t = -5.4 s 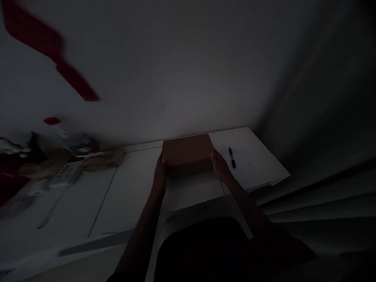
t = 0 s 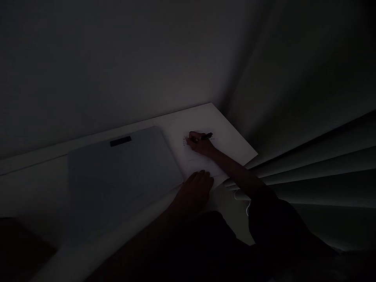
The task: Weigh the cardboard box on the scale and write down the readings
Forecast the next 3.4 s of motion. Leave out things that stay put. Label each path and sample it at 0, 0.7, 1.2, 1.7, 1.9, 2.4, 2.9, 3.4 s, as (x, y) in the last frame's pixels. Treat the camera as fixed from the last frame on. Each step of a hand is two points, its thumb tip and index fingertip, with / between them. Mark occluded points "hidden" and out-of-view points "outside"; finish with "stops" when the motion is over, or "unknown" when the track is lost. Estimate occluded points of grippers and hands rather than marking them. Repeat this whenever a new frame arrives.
black pen: (202, 138) (202, 137) (203, 137) (206, 136) (203, 140) (197, 151) stops
left hand: (206, 188)/(212, 180) (207, 188)/(212, 180) (206, 188)/(212, 180) (207, 188)/(212, 180) (207, 188)/(212, 180) (207, 189)/(212, 181) (209, 190)/(210, 185) (201, 203)/(206, 189)
right hand: (185, 139)/(192, 142) (185, 140)/(192, 144) (187, 138)/(193, 143) (188, 136)/(195, 141) (191, 134)/(195, 136) (196, 139)/(188, 139) (196, 142)/(188, 140) (195, 138)/(190, 136)

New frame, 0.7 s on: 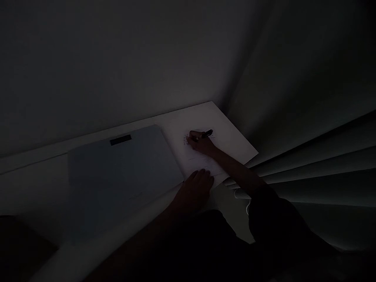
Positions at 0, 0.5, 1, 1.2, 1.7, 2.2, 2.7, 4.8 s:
brown cardboard box: (21, 248) (21, 248) (21, 248) (21, 248) (21, 248) (21, 248) (21, 248) outside
black pen: (203, 136) (203, 135) (206, 135) (204, 139) (197, 150) stops
left hand: (207, 187)/(212, 179) (206, 186)/(212, 179) (207, 187)/(212, 179) (207, 187)/(212, 179) (208, 188)/(212, 180) (209, 189)/(210, 183) (202, 202)/(207, 188) unknown
right hand: (186, 139)/(193, 143) (187, 137)/(193, 142) (189, 135)/(196, 140) (191, 133)/(195, 135) (196, 138)/(188, 138) (196, 140)/(188, 139) (195, 137)/(190, 135) outside

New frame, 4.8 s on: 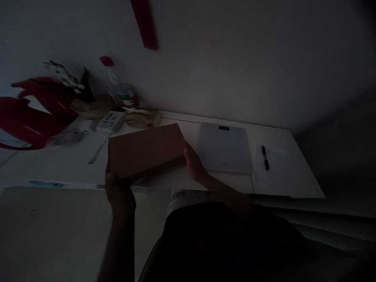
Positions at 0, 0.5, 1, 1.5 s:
brown cardboard box: (147, 153) (193, 134) (239, 137) (238, 140)
left hand: (116, 170)/(116, 155) (159, 144)/(161, 129) (210, 137)/(215, 130) (212, 141)/(215, 133)
right hand: (185, 147)/(180, 139) (231, 139)/(224, 126) (270, 148)/(260, 137) (267, 150)/(257, 141)

